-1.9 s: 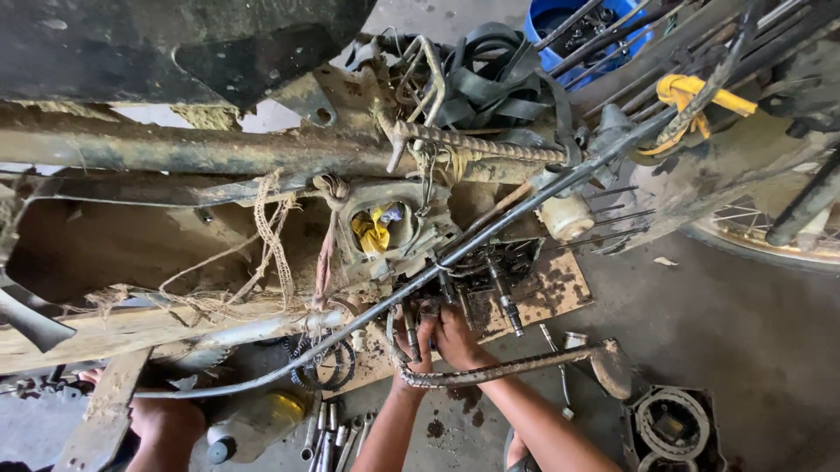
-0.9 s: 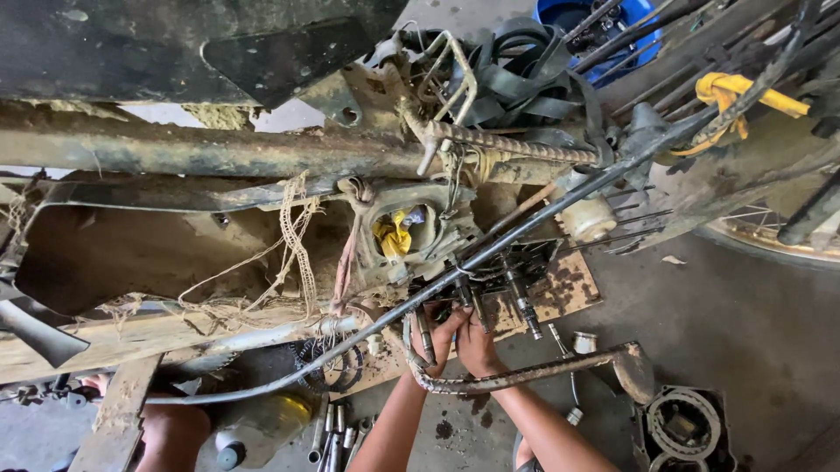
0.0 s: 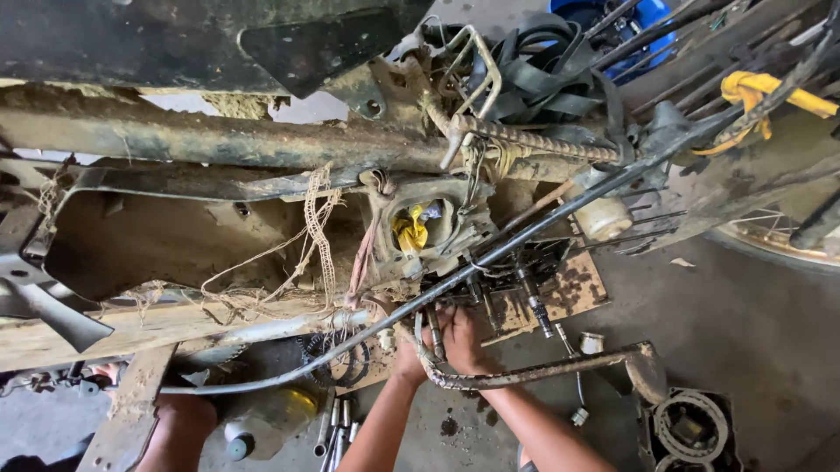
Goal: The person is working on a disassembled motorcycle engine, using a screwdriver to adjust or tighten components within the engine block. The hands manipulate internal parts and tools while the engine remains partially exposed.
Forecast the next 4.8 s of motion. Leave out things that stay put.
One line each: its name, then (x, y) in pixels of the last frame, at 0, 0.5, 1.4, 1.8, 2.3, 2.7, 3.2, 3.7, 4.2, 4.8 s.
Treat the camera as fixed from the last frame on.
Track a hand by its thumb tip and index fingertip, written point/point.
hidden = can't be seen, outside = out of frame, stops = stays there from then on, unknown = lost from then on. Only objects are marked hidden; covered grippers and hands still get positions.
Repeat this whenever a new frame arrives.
left hand: (452, 324)/(449, 307) (448, 314)/(445, 313) (452, 319)/(443, 311) (442, 322)/(441, 309) (438, 323)/(432, 314) (435, 334)/(424, 315) (420, 314)/(413, 304) (422, 318)/(439, 308) (441, 316)/(435, 308) (447, 312)/(437, 306)
right hand: (449, 313)/(442, 308) (445, 312)/(439, 310) (446, 312)/(442, 313) (441, 312)/(438, 315) (436, 312)/(434, 317) (429, 317)/(432, 318) (428, 311)/(420, 309) (435, 319)/(433, 308) (437, 314)/(431, 311) (441, 311)/(435, 314)

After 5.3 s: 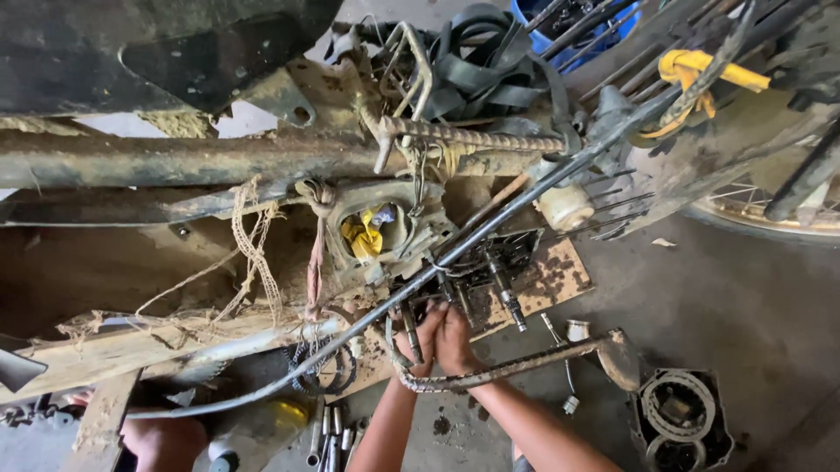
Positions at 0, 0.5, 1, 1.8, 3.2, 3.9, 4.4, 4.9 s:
left hand: (438, 311)/(435, 309) (424, 311)/(415, 311) (429, 313)/(423, 311) (427, 308)/(427, 307) (439, 309)/(438, 306) (423, 309)/(426, 311) (409, 321)/(414, 313) (395, 341)/(382, 310)
right hand: (436, 307)/(428, 309) (428, 308)/(423, 317) (429, 311)/(421, 320) (424, 309)/(418, 316) (438, 308)/(428, 306) (423, 310)/(416, 317) (439, 342)/(436, 332) (471, 340)/(472, 335)

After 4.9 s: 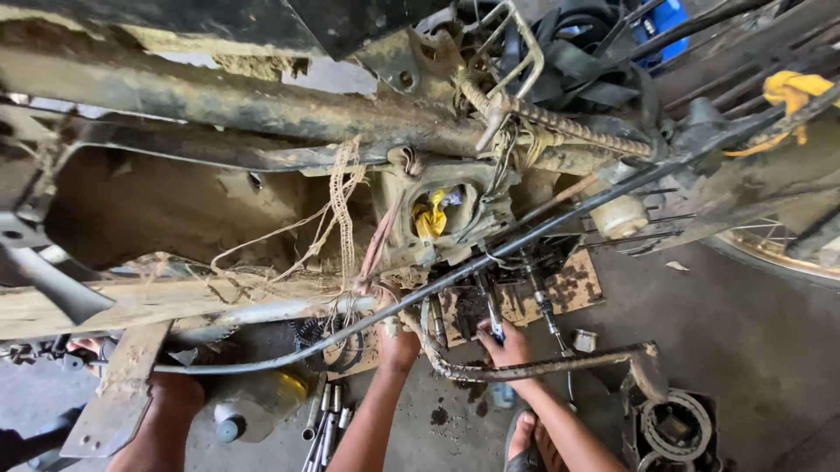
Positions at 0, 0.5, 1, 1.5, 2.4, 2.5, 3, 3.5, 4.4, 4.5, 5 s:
blue-handled screwdriver: (499, 351) (472, 365) (444, 379) hidden hidden hidden hidden hidden hidden hidden hidden
left hand: (402, 325)/(392, 293) (429, 310)/(420, 306) (448, 332)/(430, 314) (466, 299)/(469, 292) stops
right hand: (480, 335)/(480, 329) (535, 352)/(543, 347) (468, 333)/(460, 332) (466, 304)/(453, 293) (466, 299)/(454, 295) (472, 298)/(459, 290) (468, 298)/(459, 292) (466, 295)/(454, 291) stops

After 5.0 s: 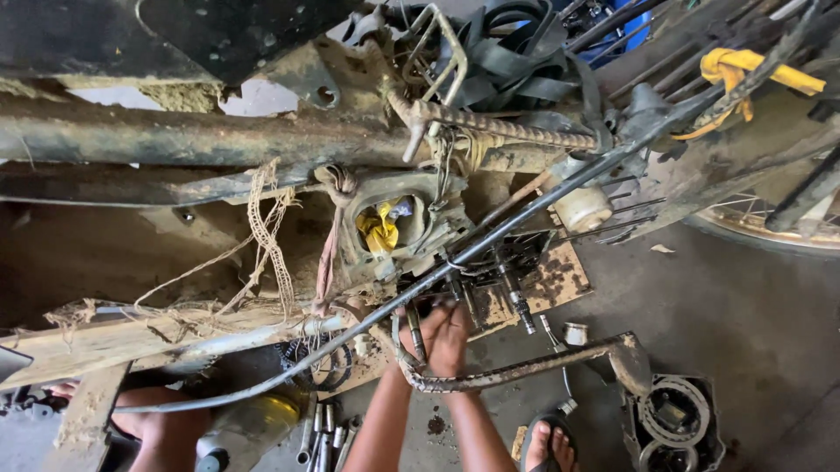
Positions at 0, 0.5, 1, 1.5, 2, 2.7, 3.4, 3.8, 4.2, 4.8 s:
left hand: (453, 306)/(451, 299) (450, 302)/(449, 296) (449, 305)/(451, 302) (440, 305)/(440, 300) (435, 307)/(433, 300) (445, 304)/(447, 302) (397, 313)/(414, 301) (409, 305)/(413, 295) (434, 305)/(436, 298) (434, 309)/(430, 301)
right hand: (446, 306)/(434, 303) (444, 307)/(433, 302) (447, 303)/(436, 307) (434, 306)/(425, 302) (442, 305)/(428, 304) (446, 304)/(432, 307) (418, 306)/(414, 304) (437, 323)/(433, 308) (482, 307)/(468, 305) (452, 297)/(445, 294)

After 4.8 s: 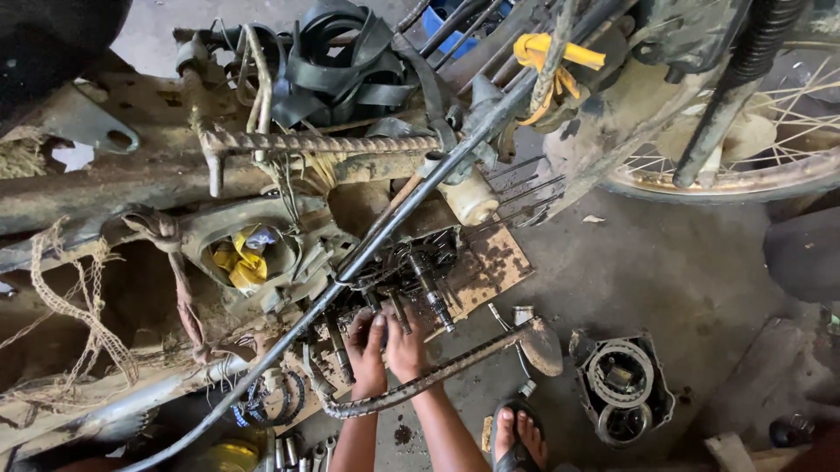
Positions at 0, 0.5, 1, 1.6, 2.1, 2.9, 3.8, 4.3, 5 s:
blue-handled screwdriver: (397, 336) (386, 332) (397, 362) (536, 361) (499, 314) (479, 274) (489, 262) stops
left hand: (380, 323)/(376, 316) (375, 326)/(373, 316) (382, 326)/(375, 316) (422, 308)/(422, 303) (439, 317)/(434, 310) (440, 291)/(440, 288) (446, 283)/(450, 281) (445, 283)/(446, 290) (447, 283)/(445, 286)
right hand: (392, 309)/(386, 307) (395, 306)/(395, 299) (396, 333)/(390, 325) (504, 367)/(512, 357) (503, 341)/(482, 305) (459, 286)/(456, 267) (466, 279)/(463, 261) (472, 277)/(467, 259) (467, 280)/(469, 262)

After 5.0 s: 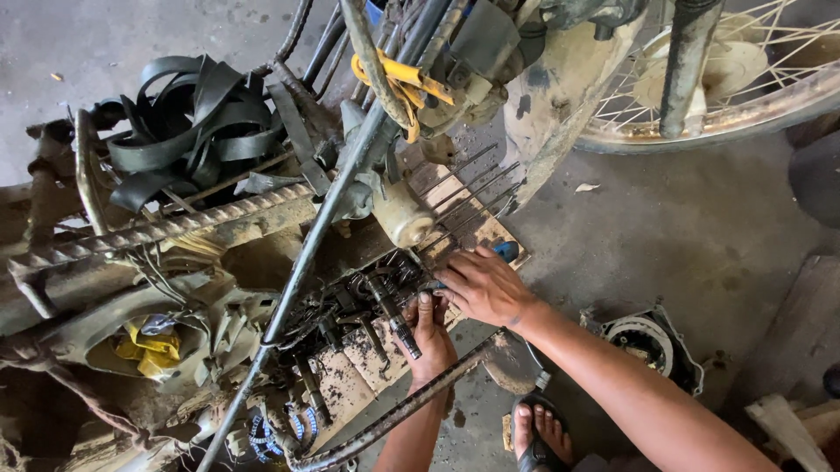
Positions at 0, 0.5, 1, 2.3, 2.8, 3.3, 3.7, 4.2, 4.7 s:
blue-handled screwdriver: (469, 271) (469, 273) (472, 266) (472, 275) (476, 278) (483, 281) (491, 284) (502, 293) (486, 297)
left hand: (422, 299)/(422, 302) (424, 294)/(429, 293) (430, 292)/(435, 284) (422, 291)/(432, 286) (422, 289)/(431, 286) (431, 294)/(440, 292) (434, 297)/(442, 299) (453, 309)/(464, 310) (411, 330)/(400, 324)
right hand: (442, 293)/(441, 273) (439, 290)/(438, 273) (450, 287)/(450, 266) (452, 289)/(451, 267) (454, 292)/(455, 271) (463, 295)/(462, 272) (470, 300)/(468, 276) (483, 309)/(481, 289) (473, 305)/(462, 285)

